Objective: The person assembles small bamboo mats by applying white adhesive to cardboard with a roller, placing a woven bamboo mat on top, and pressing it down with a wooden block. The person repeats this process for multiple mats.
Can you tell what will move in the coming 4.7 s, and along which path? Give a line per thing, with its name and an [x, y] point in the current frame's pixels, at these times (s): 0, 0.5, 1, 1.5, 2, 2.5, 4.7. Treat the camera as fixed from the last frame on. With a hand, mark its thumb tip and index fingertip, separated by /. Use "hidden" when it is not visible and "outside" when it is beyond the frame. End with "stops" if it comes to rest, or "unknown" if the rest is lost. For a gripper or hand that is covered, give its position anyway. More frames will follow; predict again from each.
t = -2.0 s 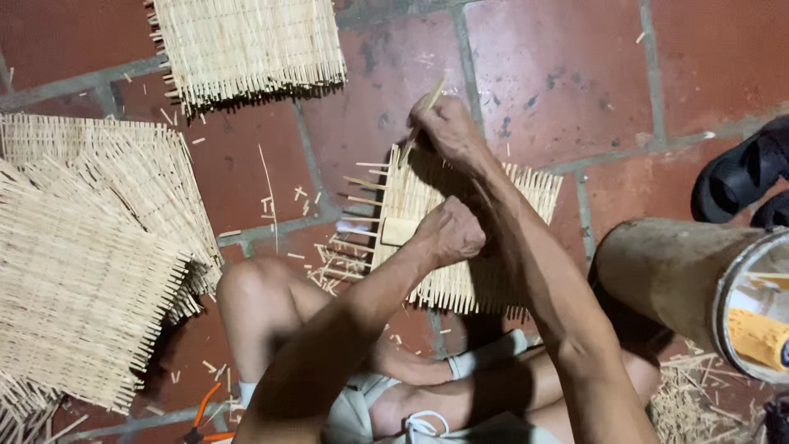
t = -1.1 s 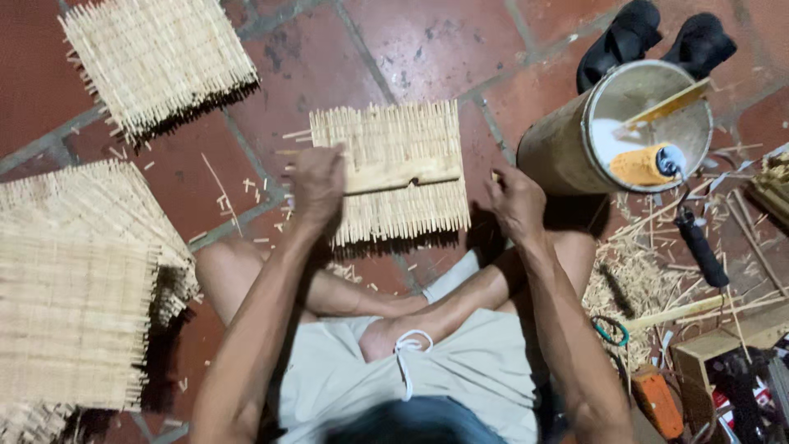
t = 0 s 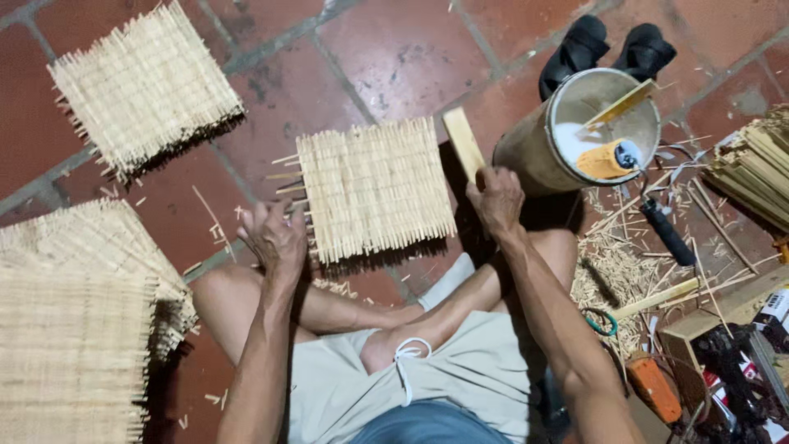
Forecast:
woven bamboo mat: [374, 190] [376, 189] [374, 189] [353, 193] [353, 189] [351, 193] [335, 195]
notched wooden block: [470, 154] [484, 179] stops
left hand: [297, 208]/[288, 198] [322, 211]/[317, 203] [307, 228]/[313, 203] [289, 228]/[294, 207] [287, 226]/[293, 205] [282, 229]/[288, 208] [312, 276]/[323, 275]
right hand: [468, 181]/[477, 173] [448, 185]/[445, 182] [451, 193]/[443, 181] [431, 197]/[427, 187] [423, 181]/[420, 177] [430, 191]/[420, 183] [425, 232]/[419, 232]

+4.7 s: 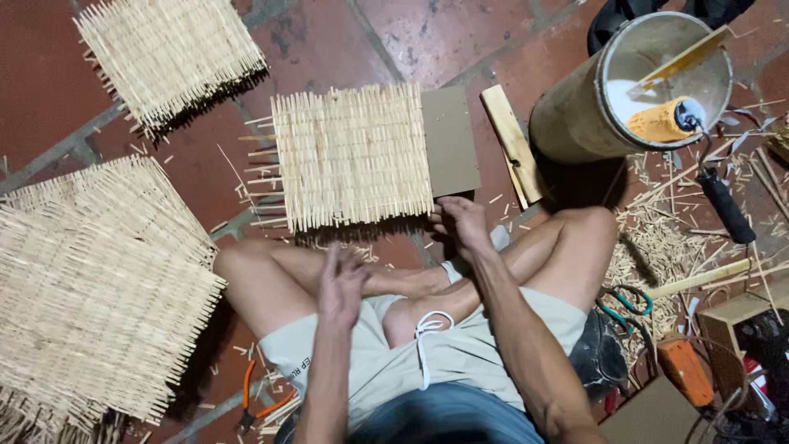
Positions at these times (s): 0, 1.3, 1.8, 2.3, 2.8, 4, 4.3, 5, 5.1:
woven bamboo mat: [353, 157] [350, 151] [342, 151] [339, 154] [340, 151] [367, 147] [356, 140] [366, 155] [357, 148]
left hand: [327, 240]/[339, 240] [339, 202]/[341, 202] [340, 199]/[343, 198] [347, 197]/[346, 199] [344, 196]/[344, 194] [354, 197]/[351, 196] [340, 196]/[339, 189] [348, 203]/[339, 195] [345, 201]/[332, 192]
right hand: [445, 200]/[439, 199] [431, 206]/[419, 201] [423, 196]/[413, 192] [429, 172]/[430, 179] [414, 172]/[427, 167] [439, 199]/[437, 187] [458, 185]/[452, 180] [430, 160]/[427, 155] [428, 155]/[426, 148]

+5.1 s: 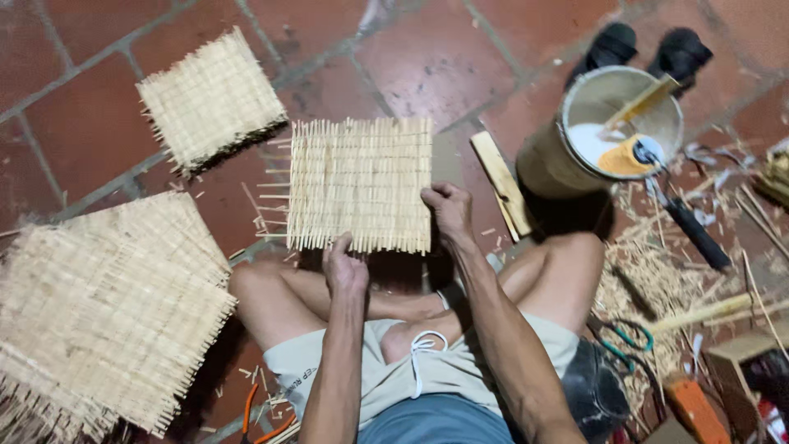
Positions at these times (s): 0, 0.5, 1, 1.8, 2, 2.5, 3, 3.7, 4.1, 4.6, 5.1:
woven bamboo mat: [360, 185] [285, 154] [199, 81] [212, 84] [214, 84] [223, 89] [209, 83] [212, 83] stops
left hand: [347, 231]/[337, 224] [291, 200]/[281, 211] [221, 135]/[219, 151] [231, 133]/[227, 145] [233, 135]/[229, 147] [225, 149]/[219, 146] [159, 131]/[151, 127] [173, 129]/[162, 121] [176, 133]/[162, 115] [196, 127]/[185, 123] [215, 129]/[184, 130]
right hand: [422, 191]/[421, 185] [350, 139]/[351, 132] [254, 58]/[252, 51] [265, 63]/[265, 59] [268, 63]/[267, 59] [268, 64]/[267, 60] [267, 62]/[268, 63] [264, 60]/[272, 65] [265, 60]/[275, 67] [265, 63]/[273, 66] [262, 69]/[276, 70]

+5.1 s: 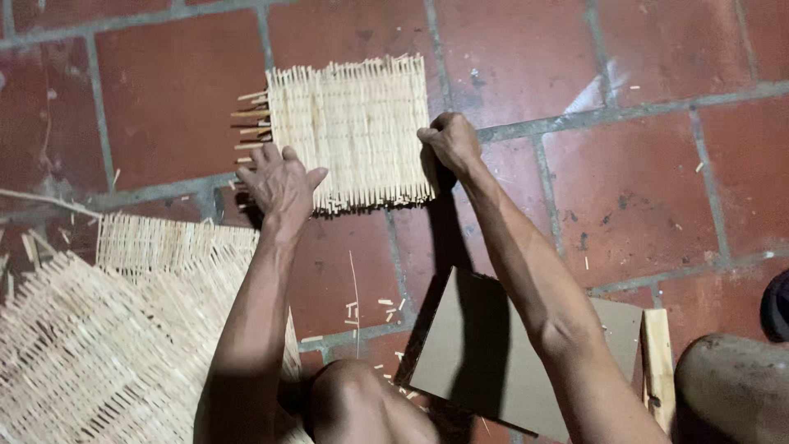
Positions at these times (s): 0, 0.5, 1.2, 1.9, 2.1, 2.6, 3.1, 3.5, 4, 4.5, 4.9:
woven bamboo mat: [353, 133] [354, 137] [357, 164] stops
brown cardboard sheet: [505, 355] [505, 355] [498, 355] [546, 360] [545, 352] [549, 364] [559, 391] stops
stack of brown cardboard: [614, 343] [614, 343] [614, 343] outside outside outside hidden hidden hidden hidden hidden
left hand: [327, 174]/[288, 158] [317, 176]/[279, 163] [397, 341]/[388, 320] [469, 390]/[452, 354] [463, 379]/[445, 362] [454, 385]/[439, 373] [442, 392]/[424, 380] [441, 420]/[427, 397] [435, 413]/[423, 391] [435, 410]/[423, 387] [445, 415]/[433, 392]
right hand: [419, 130]/[429, 132] [488, 180]/[498, 158] [647, 441]/[639, 432] [597, 415]/[599, 405] [594, 409]/[603, 408] [598, 420]/[608, 415] outside outside outside outside outside

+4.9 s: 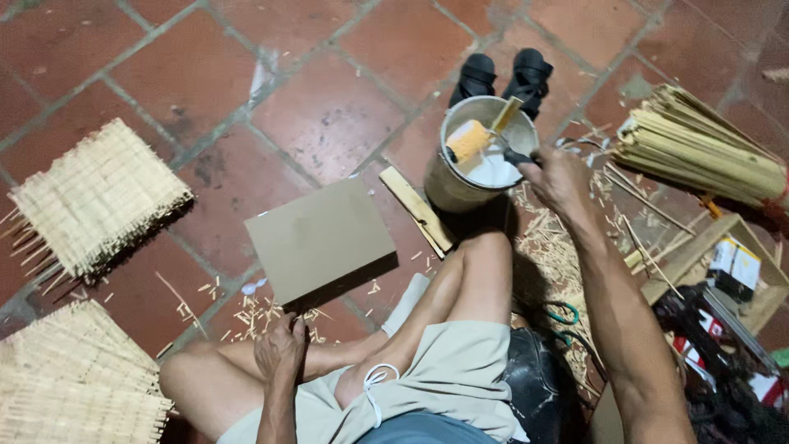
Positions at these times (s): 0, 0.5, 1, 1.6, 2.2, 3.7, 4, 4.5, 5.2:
yellow glue roller with black handle: [493, 147] [506, 166] [501, 160] [474, 146] [317, 208] [355, 188] [306, 205] [285, 201] [306, 206]
left hand: [300, 318]/[291, 313] [300, 319]/[290, 313] [302, 320]/[293, 313] [292, 297]/[286, 292] [295, 300]/[282, 285] [305, 304]/[292, 287] stops
right hand: [519, 165]/[529, 159] [553, 176]/[544, 188] [540, 196]/[537, 191] [500, 198]/[504, 185] [364, 209]/[362, 196] [387, 176]/[385, 163] [341, 189]/[343, 178] [325, 198]/[331, 189] [348, 204]/[354, 193]

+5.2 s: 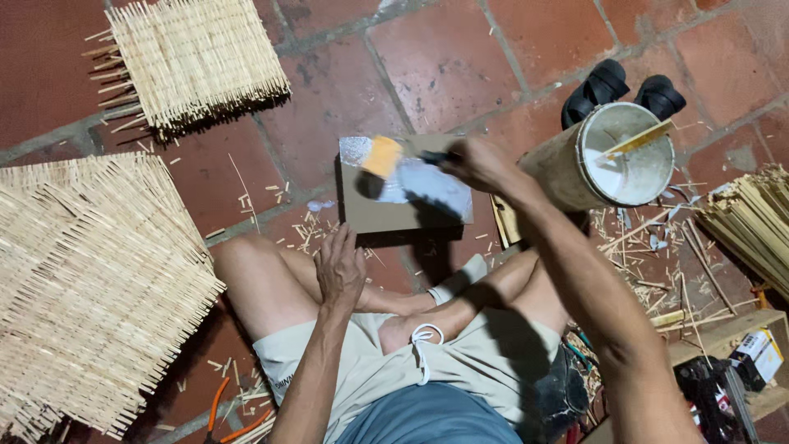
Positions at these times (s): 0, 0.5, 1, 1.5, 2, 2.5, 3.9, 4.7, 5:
yellow glue roller with black handle: [408, 155] [499, 181] [376, 131] [489, 132] [448, 157] [401, 159] [501, 197] [369, 197] [393, 251]
left hand: [359, 251]/[351, 227] [365, 255]/[367, 230] [368, 259]/[370, 229] [372, 256]/[370, 230] [364, 256]/[359, 233] [363, 260]/[354, 238] [315, 254]/[315, 244] [323, 249]/[321, 239] [324, 250]/[321, 242]
right hand: [446, 168]/[453, 160] [535, 176]/[533, 163] [409, 127]/[413, 113] [520, 126]/[526, 113] [467, 156]/[488, 144] [442, 162]/[447, 148] [531, 192]/[544, 180] [387, 233]/[381, 207] [412, 286]/[406, 264]

